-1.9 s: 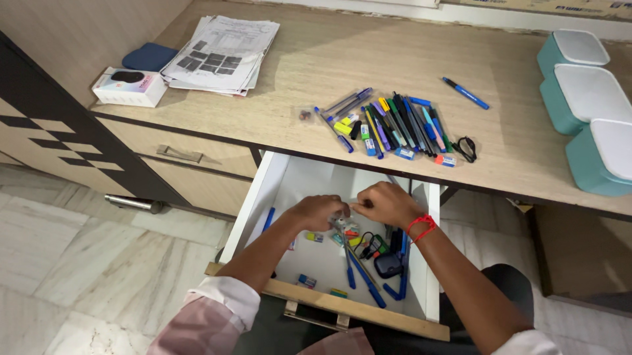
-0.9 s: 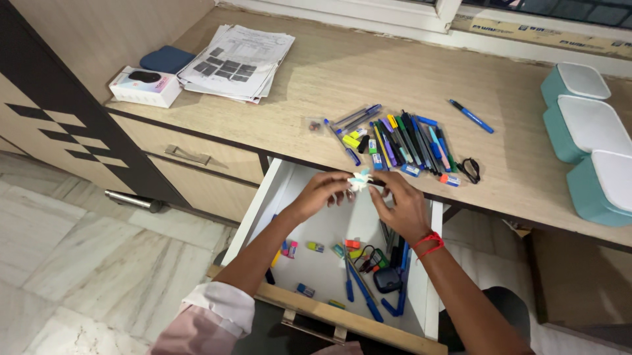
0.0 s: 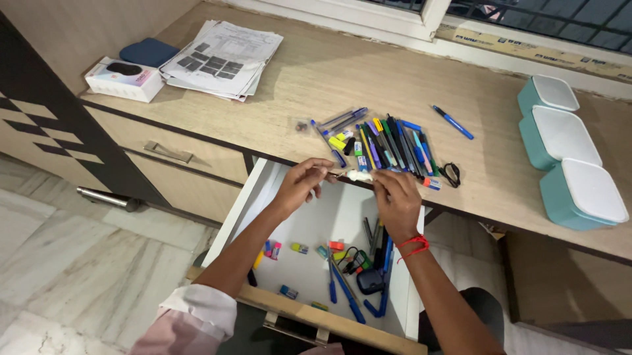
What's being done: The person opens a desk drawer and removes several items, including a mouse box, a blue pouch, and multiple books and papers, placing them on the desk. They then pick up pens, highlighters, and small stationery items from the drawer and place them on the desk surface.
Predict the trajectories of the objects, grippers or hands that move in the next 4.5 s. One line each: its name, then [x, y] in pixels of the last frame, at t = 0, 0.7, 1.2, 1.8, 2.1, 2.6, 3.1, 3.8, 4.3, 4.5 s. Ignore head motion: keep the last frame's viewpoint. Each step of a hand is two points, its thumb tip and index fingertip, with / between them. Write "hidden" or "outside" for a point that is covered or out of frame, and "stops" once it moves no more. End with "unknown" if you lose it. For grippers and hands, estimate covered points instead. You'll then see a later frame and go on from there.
pen with white figurine topper: [357, 177] [441, 158] [432, 163] stops
small orange eraser: [337, 246] [337, 246] [337, 246] [337, 246] [337, 246] [337, 246] [333, 227] [340, 186] [354, 174] [356, 170]
left hand: [322, 170]/[329, 167] [329, 178]/[329, 173] [331, 181]/[331, 172] [333, 197]/[334, 196] [330, 236]/[333, 230] [314, 235]/[324, 235] [328, 217]/[325, 223] [338, 193]/[333, 182] [342, 199]/[346, 167] [343, 196]/[341, 166]
right hand: [376, 181]/[376, 174] [437, 172]/[443, 173] [428, 173]/[436, 171] [414, 173]/[420, 168] [356, 212]/[358, 209] [340, 253]/[340, 244] [340, 232]/[339, 222] [347, 194]/[350, 186] [353, 183]/[357, 180] [352, 183]/[357, 178]

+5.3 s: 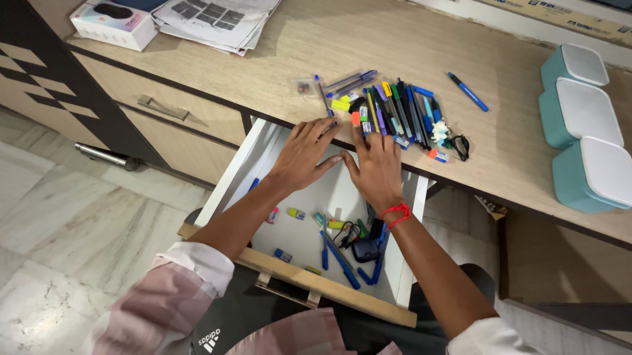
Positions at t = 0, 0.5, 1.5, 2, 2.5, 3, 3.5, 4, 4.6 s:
grey pen with blue cap: [325, 245] [325, 245] [325, 245] [337, 224] [354, 195] [356, 149] [349, 136] [427, 119] [424, 118]
left hand: [339, 158]/[338, 124] [333, 152]/[335, 138] [319, 209]/[330, 209] [334, 198]/[338, 195] [336, 167]/[342, 164] [324, 134]/[330, 128] [318, 124]/[322, 118] [335, 147]/[328, 148] [336, 187]/[329, 184]
right hand: [343, 154]/[355, 125] [341, 168]/[344, 166] [353, 205]/[352, 204] [350, 205]/[350, 202] [347, 202]/[346, 199] [340, 169]/[347, 162] [368, 149]/[372, 139] [423, 133]/[433, 133] [423, 138]/[431, 134]

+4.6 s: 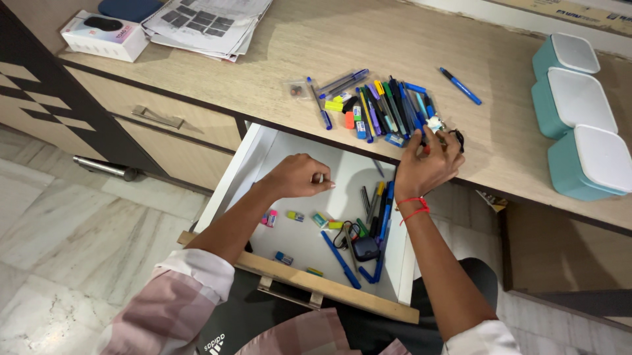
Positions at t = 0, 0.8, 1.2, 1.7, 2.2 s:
black loop with yellow piece: [342, 233] [342, 233] [343, 232] [343, 222] [337, 200]
left hand: [332, 187]/[325, 185] [308, 223]/[318, 208] [315, 227]/[320, 212] [314, 221]/[318, 205] [326, 219]/[323, 203]
right hand: [416, 135]/[424, 130] [340, 208]/[348, 203] [362, 220]/[349, 217] [354, 216]/[350, 213] [344, 194]/[341, 189]

